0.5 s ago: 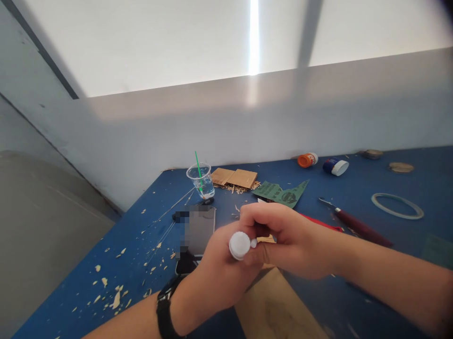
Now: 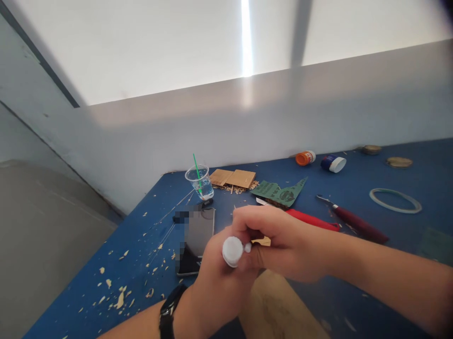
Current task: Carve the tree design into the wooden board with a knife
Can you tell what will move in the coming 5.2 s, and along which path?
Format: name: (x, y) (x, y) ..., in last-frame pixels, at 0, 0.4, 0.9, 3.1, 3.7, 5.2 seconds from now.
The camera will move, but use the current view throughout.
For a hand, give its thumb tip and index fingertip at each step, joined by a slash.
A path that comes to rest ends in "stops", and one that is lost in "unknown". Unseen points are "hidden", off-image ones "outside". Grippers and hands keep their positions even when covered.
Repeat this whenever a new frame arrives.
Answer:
small white glue bottle: (233, 250) (232, 238) (236, 238) (251, 237) (266, 244) (266, 249)
knife with bright red handle: (300, 216) hidden hidden hidden (287, 234) (292, 249)
left hand: (265, 248)/(264, 250) (254, 238)/(255, 241) (251, 238)/(245, 240) (241, 247)/(260, 231) (269, 225)/(277, 226) (280, 258)/(274, 253)
right hand: (239, 264)/(246, 255) (244, 240)/(240, 235) (250, 235)/(249, 239) (322, 257)/(330, 263) (283, 239)/(292, 249) (296, 245)/(305, 254)

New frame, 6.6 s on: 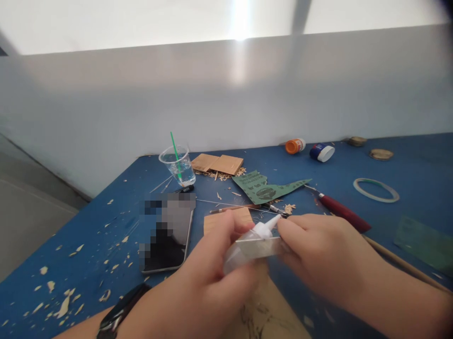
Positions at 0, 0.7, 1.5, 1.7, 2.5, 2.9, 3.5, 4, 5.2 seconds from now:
small white glue bottle: (248, 245) (238, 228) (250, 234) (251, 236) (250, 243) (251, 240) (253, 239) (245, 236) (255, 237)
knife with bright red handle: (278, 246) (286, 209) (322, 216) stops
left hand: (259, 254)/(258, 249) (240, 221)/(246, 212) (250, 248)/(263, 231) (253, 249)/(264, 235) (252, 243)/(265, 243) (251, 245)/(270, 240) (252, 241)/(271, 231) (261, 247)/(263, 230) (256, 244)/(269, 241)
right hand: (285, 234)/(293, 255) (277, 213)/(293, 226) (256, 238)/(259, 246) (257, 236)/(257, 241) (255, 249)/(261, 246) (255, 244)/(262, 246) (258, 241)/(264, 252) (264, 228)/(266, 236) (257, 244)/(259, 231)

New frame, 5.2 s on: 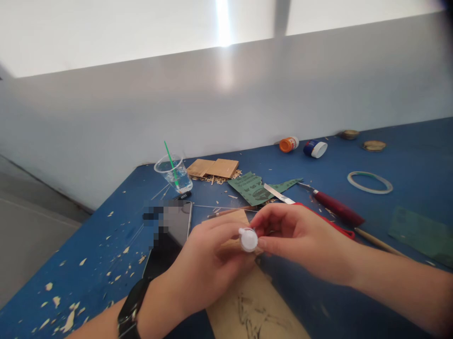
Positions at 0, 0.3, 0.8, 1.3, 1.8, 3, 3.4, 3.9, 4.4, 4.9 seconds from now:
small white glue bottle: (248, 240) (248, 242) (243, 236) (244, 240) (243, 244) (242, 239) (242, 249) (243, 249) (239, 243) (240, 243)
left hand: (251, 247)/(262, 243) (252, 247)/(263, 248) (253, 245)/(255, 238) (261, 251)/(248, 245) (259, 255)/(253, 250) (249, 247)/(252, 240) (255, 263)/(246, 252) (246, 255)/(241, 258) (250, 251)/(244, 247) (250, 253)/(248, 255)
right hand: (249, 248)/(252, 234) (246, 252)/(252, 235) (251, 232)/(250, 229) (252, 238)/(255, 239) (247, 252)/(257, 244) (254, 251)/(271, 246) (246, 263)/(275, 248) (250, 263)/(263, 256) (262, 231)/(265, 235) (265, 212)/(268, 215)

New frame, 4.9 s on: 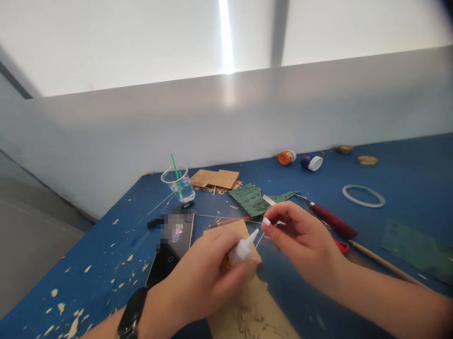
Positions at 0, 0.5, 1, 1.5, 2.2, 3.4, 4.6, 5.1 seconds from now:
small white glue bottle: (240, 250) (237, 246) (238, 252) (238, 251) (237, 249) (236, 261) (247, 272) (237, 256)
left hand: (249, 261)/(248, 262) (246, 257)/(249, 248) (244, 262)/(250, 255) (243, 261)/(251, 255) (247, 259)/(256, 253) (241, 267)/(242, 267) (249, 271)/(259, 281) (243, 247)/(254, 244)
right hand: (263, 222)/(266, 224) (261, 228)/(253, 222) (263, 235)/(257, 234) (265, 232)/(256, 229) (261, 234)/(260, 231) (263, 258)/(256, 260) (276, 246)/(264, 246) (262, 238)/(257, 238)

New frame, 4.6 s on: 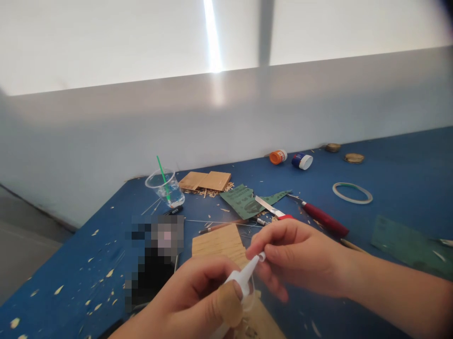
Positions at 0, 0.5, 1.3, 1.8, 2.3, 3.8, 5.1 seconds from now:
small white glue bottle: (236, 287) (225, 268) (212, 246) (218, 249) hidden hidden hidden
knife with bright red handle: (285, 217) (285, 217) (289, 221) (250, 242) (243, 258) (239, 265) (241, 267)
left hand: (238, 287)/(250, 293) (231, 257)/(244, 252) (216, 236)/(218, 257) (239, 249)/(238, 256) (243, 267)/(238, 282) (245, 273)/(237, 290) (253, 277)/(237, 289)
right hand: (266, 256)/(253, 257) (252, 246)/(247, 245) (281, 223)/(289, 222) (252, 248)/(248, 249) (252, 259)/(258, 272) (264, 267)/(259, 276) (261, 256)/(260, 267)

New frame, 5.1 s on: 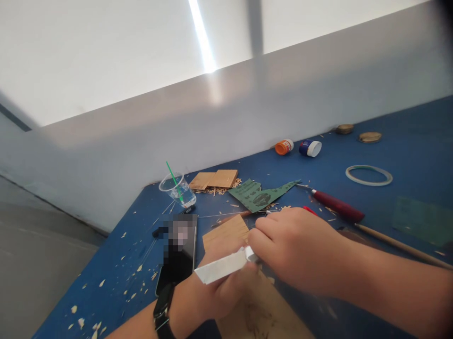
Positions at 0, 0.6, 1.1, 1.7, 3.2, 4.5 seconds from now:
left hand: (260, 261)/(248, 275) (249, 246)/(254, 272) (262, 261)/(254, 271) (257, 262)/(239, 275) (250, 262)/(246, 276) (244, 265)/(244, 275)
right hand: (271, 245)/(269, 254) (276, 250)/(266, 256) (277, 247)/(271, 258) (267, 250)/(261, 260) (267, 258)/(266, 268) (271, 250)/(266, 263)

